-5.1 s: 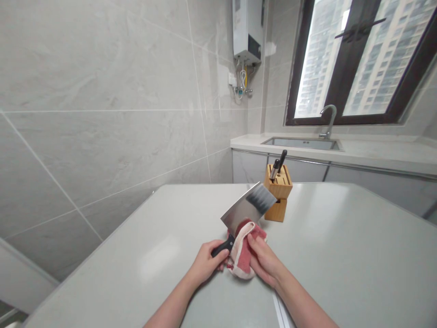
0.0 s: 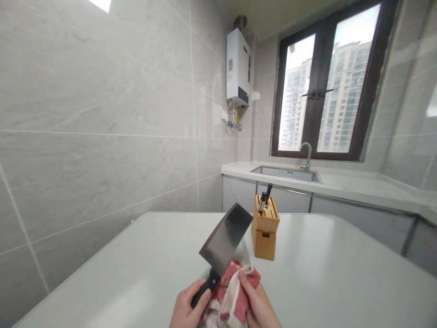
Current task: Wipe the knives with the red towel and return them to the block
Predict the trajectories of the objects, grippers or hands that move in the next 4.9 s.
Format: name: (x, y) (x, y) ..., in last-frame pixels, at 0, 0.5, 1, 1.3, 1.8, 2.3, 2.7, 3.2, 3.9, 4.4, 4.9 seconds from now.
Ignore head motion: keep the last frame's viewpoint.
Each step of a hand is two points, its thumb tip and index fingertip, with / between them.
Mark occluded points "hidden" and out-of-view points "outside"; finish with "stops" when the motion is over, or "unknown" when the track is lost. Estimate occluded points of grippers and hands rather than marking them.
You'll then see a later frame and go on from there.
steel cleaver with black handle: (223, 244) (226, 248) (226, 247) (226, 248) (228, 249) (239, 254) (239, 256) (242, 259) (238, 255) (227, 248) (228, 250)
left hand: (212, 291)/(215, 290) (213, 292)/(216, 290) (213, 292)/(216, 291) (213, 293)/(216, 292) (213, 294)/(216, 293) (218, 304)/(222, 300) (219, 306)/(222, 302) (220, 310)/(223, 306) (218, 305)/(221, 300) (212, 293)/(216, 292) (213, 294)/(217, 295)
right hand: (242, 271)/(235, 268) (245, 268)/(237, 265) (245, 268)/(235, 265) (245, 267)/(235, 264) (245, 267)/(235, 263) (240, 279)/(231, 267) (231, 287)/(224, 276) (230, 286)/(227, 276) (229, 283)/(230, 273) stops

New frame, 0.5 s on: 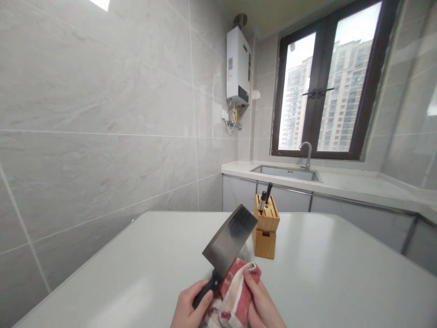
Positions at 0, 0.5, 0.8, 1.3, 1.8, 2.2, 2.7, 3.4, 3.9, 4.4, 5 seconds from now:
steel cleaver with black handle: (226, 247) (226, 247) (226, 247) (228, 249) (239, 254) (239, 256) (243, 258) (239, 254) (227, 247) (229, 249) (240, 256)
red towel with white trim: (234, 293) (233, 293) (233, 294) (233, 294) (231, 294) (230, 297) (230, 299) (230, 298) (231, 299) (231, 299) (229, 303)
left hand: (214, 291)/(217, 289) (213, 291)/(216, 290) (213, 292)/(217, 291) (214, 293)/(217, 292) (219, 303)/(222, 299) (219, 305)/(223, 301) (221, 309)/(224, 305) (218, 304)/(222, 299) (213, 292)/(216, 291) (214, 293)/(217, 294) (219, 303)/(223, 296)
right hand: (246, 267)/(237, 264) (246, 268)/(236, 264) (245, 267)/(236, 264) (245, 266)/(236, 262) (240, 278)/(232, 266) (231, 287)/(224, 275) (231, 285)/(227, 275) (229, 282)/(231, 272) (231, 280)/(229, 272) (232, 282)/(231, 272) (226, 290)/(225, 280)

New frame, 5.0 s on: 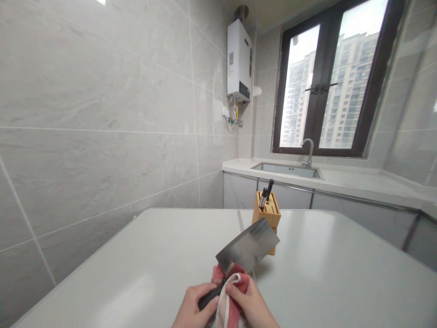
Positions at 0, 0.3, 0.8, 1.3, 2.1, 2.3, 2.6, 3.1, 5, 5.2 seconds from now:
steel cleaver with black handle: (242, 252) (244, 255) (242, 253) (231, 245) (235, 245) (242, 252) (252, 249) stops
red towel with white trim: (230, 297) (230, 297) (231, 295) (232, 294) (223, 297) (220, 301) (222, 293) (223, 300) stops
left hand: (221, 298)/(225, 291) (221, 301)/(225, 295) (220, 297)/(223, 299) (215, 286)/(219, 289) (209, 280)/(220, 293) (210, 284)/(222, 299) (203, 276)/(215, 297) (211, 280)/(226, 299) (216, 297)/(223, 312) (217, 297)/(222, 315)
right hand: (228, 285)/(226, 276) (230, 280)/(228, 278) (232, 278)/(229, 275) (234, 273)/(231, 270) (223, 293)/(221, 282) (218, 296)/(222, 282) (231, 280)/(231, 271) (234, 278)/(232, 271) (227, 292)/(229, 275) (226, 298)/(226, 276)

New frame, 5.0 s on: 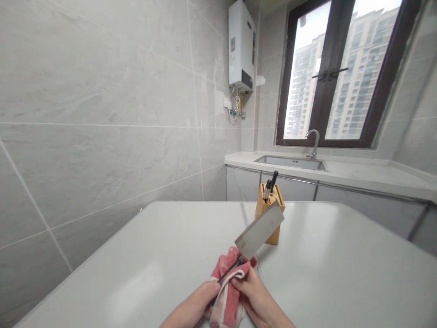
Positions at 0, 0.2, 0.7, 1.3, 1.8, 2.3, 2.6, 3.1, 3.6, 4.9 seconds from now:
steel cleaver with black handle: (254, 237) (254, 237) (251, 235) (259, 241) (256, 240) (257, 243) (255, 241) (253, 236) (248, 228) (241, 227)
left hand: (222, 283)/(229, 297) (222, 283)/(228, 300) (222, 282)/(229, 296) (225, 288)/(235, 285) (223, 295)/(241, 288) (228, 300)/(243, 295) (224, 300)/(235, 309) (223, 293)/(229, 308) (226, 296)/(236, 296) (222, 280)/(224, 304)
right hand: (232, 279)/(234, 263) (231, 284)/(231, 264) (223, 292)/(224, 275) (237, 263)/(233, 257) (232, 270)/(231, 262) (225, 281)/(228, 268) (233, 268)/(231, 261) (239, 264)/(234, 256) (243, 260)/(237, 254) (225, 293)/(226, 258)

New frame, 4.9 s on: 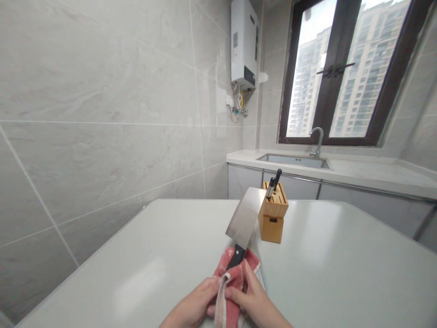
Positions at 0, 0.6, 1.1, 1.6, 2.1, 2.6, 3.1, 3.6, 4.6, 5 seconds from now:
steel cleaver with black handle: (244, 225) (243, 223) (246, 226) (245, 226) (252, 229) (254, 235) (256, 237) (258, 238) (241, 244) (240, 244)
red towel with white trim: (231, 285) (230, 287) (229, 290) (231, 290) (239, 284) (238, 287) (241, 284) (244, 278) (258, 267) (261, 267)
right hand: (228, 290)/(229, 255) (225, 304)/(227, 255) (226, 292)/(225, 260) (234, 276)/(231, 257) (249, 256)/(247, 252) (244, 261)/(246, 251) (245, 261)/(247, 252) (254, 251)/(251, 252) (276, 243)/(272, 246) (281, 242)/(276, 245)

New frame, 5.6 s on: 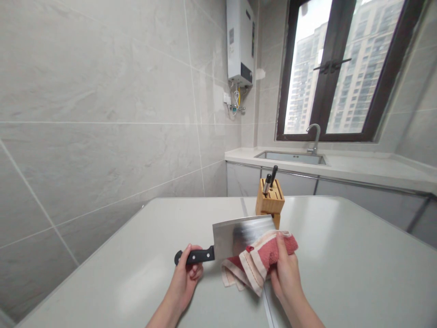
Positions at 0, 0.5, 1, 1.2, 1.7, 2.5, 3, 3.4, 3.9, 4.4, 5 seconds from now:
steel cleaver with black handle: (236, 240) (240, 241) (240, 239) (240, 239) (236, 234) (254, 241) (257, 242) (257, 243) (248, 242) (235, 241) (226, 240)
red towel with white trim: (259, 260) (258, 259) (260, 257) (262, 255) (262, 253) (246, 268) (239, 275) (238, 276) (246, 271) (252, 266) (256, 265)
left hand: (193, 246)/(200, 251) (201, 250)/(208, 251) (199, 250)/(207, 249) (200, 250)/(206, 248) (197, 248)/(205, 246) (213, 261)/(219, 255) (216, 265)/(224, 259) (215, 262)/(223, 257) (206, 255)/(214, 251) (193, 249)/(200, 248) (183, 245)/(192, 245)
right hand: (279, 235)/(273, 241) (275, 233)/(271, 236) (279, 234)/(273, 238) (284, 234)/(275, 237) (282, 234)/(274, 230) (254, 243)/(251, 243) (238, 253)/(234, 251) (238, 253)/(234, 252) (252, 244)/(250, 244) (261, 240)/(260, 242) (266, 236)/(265, 235)

